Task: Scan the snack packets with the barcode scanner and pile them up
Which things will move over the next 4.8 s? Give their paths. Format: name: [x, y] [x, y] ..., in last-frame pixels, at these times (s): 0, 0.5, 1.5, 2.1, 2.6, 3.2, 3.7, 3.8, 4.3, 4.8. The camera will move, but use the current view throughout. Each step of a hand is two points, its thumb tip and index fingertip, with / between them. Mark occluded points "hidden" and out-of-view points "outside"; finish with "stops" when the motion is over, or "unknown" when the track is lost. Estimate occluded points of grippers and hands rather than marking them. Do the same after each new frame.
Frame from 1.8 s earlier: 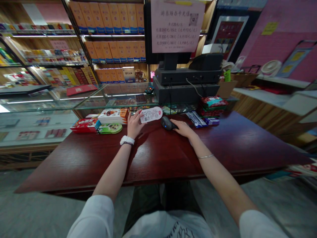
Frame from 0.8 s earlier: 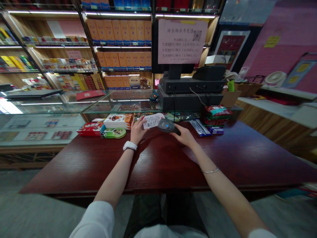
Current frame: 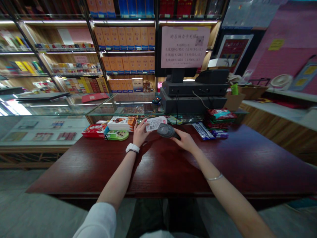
colorful oval snack packet with white back: [156, 124] [155, 123] [161, 124] [168, 127] [168, 127] [169, 126] [168, 126] [168, 122] [162, 120] [133, 127]
black handheld barcode scanner: [169, 132] [174, 127] [178, 135] stops
left hand: [149, 130]/[149, 125] [149, 130]/[149, 125] [154, 132]/[154, 125] [159, 133]/[159, 124] [156, 131]/[155, 119] [155, 128]/[157, 128] [155, 128]/[157, 127] [155, 128]/[157, 126] [151, 128]/[152, 124] [121, 139]/[122, 129]
right hand: [171, 138]/[170, 129] [176, 134]/[175, 121] [184, 133]/[175, 127] [180, 128]/[179, 124] [179, 128]/[180, 127] [183, 126]/[182, 127] [183, 126]/[180, 126] [182, 127]/[180, 125] [172, 133]/[173, 121] [143, 145]/[143, 131]

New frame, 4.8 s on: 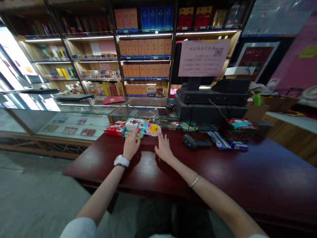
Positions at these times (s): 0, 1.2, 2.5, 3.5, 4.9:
colorful oval snack packet with white back: [149, 129] [133, 133] stops
left hand: [138, 138]/[139, 129] [123, 142]/[123, 133] [134, 142]/[133, 133] [208, 154]/[213, 148] [240, 155]/[240, 147]
right hand: [157, 147]/[158, 133] [139, 146]/[140, 135] [145, 144]/[145, 132] [225, 152]/[223, 142] [244, 153]/[244, 144]

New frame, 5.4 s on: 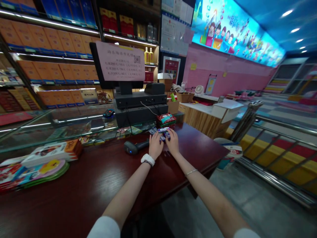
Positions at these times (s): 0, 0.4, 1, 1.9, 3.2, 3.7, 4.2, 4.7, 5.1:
black handheld barcode scanner: [134, 147] [134, 147] [134, 147] [134, 147] [134, 149] [122, 154] [120, 154] [117, 152] [115, 154]
small purple candy stick pack: [163, 130] [139, 136] [104, 145] [103, 149] [102, 146] [102, 147] [101, 147] [98, 146] [98, 148]
left hand: [161, 141]/[162, 134] [135, 143]/[135, 134] [97, 150]/[99, 145] [97, 154]/[100, 154] [97, 152]/[97, 154] [97, 153]/[97, 154] [96, 153]/[96, 154] stops
right hand: [168, 137]/[166, 130] [143, 137]/[141, 137] [108, 145]/[107, 143] [112, 147]/[108, 145] [139, 153]/[134, 141] [128, 158]/[120, 148] [127, 156]/[121, 148] [124, 156]/[120, 140] [122, 158]/[118, 142]

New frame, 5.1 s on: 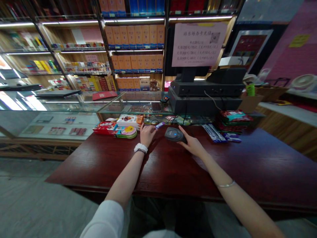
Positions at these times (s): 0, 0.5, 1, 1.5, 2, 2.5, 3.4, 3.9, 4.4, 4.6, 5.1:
small purple candy stick pack: [158, 126] [160, 127] [161, 134] [160, 132] [161, 127] [160, 128] [165, 130] [166, 130] [172, 134] [173, 134] [153, 136]
left hand: [156, 129]/[156, 129] [156, 129]/[157, 130] [160, 135]/[160, 135] [158, 133]/[157, 133] [154, 130]/[157, 131] [155, 130]/[156, 131] [159, 133]/[161, 132] [159, 133]/[162, 133] [165, 136]/[168, 136] [166, 136]/[168, 136] [152, 139]/[152, 134]
right hand: [179, 141]/[179, 126] [179, 140]/[180, 126] [179, 141]/[178, 126] [178, 142]/[178, 126] [179, 140]/[180, 125] [178, 141]/[179, 126] [183, 139]/[180, 126] [184, 141]/[179, 129] [180, 136]/[177, 130] [180, 135]/[177, 135] [159, 136]/[157, 137]

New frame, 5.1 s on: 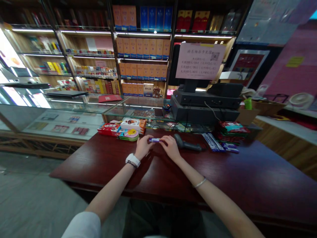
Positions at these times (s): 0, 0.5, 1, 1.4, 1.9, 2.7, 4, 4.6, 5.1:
small purple candy stick pack: [155, 140] [127, 148] [118, 147] [107, 143] [101, 138] [104, 135] stops
left hand: [153, 142]/[154, 138] [123, 149]/[126, 146] [121, 158]/[121, 149] [110, 152]/[112, 144] [103, 145]/[105, 138] [103, 144]/[103, 138] [186, 150]/[186, 141] [222, 164]/[222, 155] [230, 159]/[229, 151]
right hand: [161, 140]/[159, 141] [131, 149]/[130, 148] [124, 157]/[121, 150] [114, 151]/[111, 145] [105, 144]/[104, 139] [107, 145]/[107, 137] [192, 150]/[191, 138] [229, 157]/[231, 149] [234, 155]/[237, 148]

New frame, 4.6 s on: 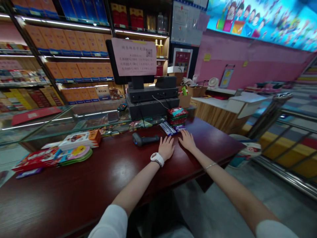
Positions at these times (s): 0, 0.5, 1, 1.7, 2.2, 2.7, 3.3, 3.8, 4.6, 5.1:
small purple candy stick pack: [182, 130] [182, 130] [182, 130] [178, 126] [153, 123] [126, 134] [126, 135] stops
left hand: [175, 146]/[174, 139] [180, 138]/[179, 132] [181, 136]/[179, 131] [174, 133]/[174, 124] [147, 134]/[148, 124] [120, 140]/[121, 134] [118, 139]/[122, 137] [118, 140]/[120, 140] [119, 142]/[122, 144] [118, 142]/[121, 140]
right hand: [180, 137]/[181, 130] [183, 134]/[184, 128] [183, 134]/[183, 129] [181, 129]/[179, 121] [158, 124]/[156, 122] [132, 133]/[129, 131] [132, 135]/[129, 134] [131, 136]/[129, 135] stops

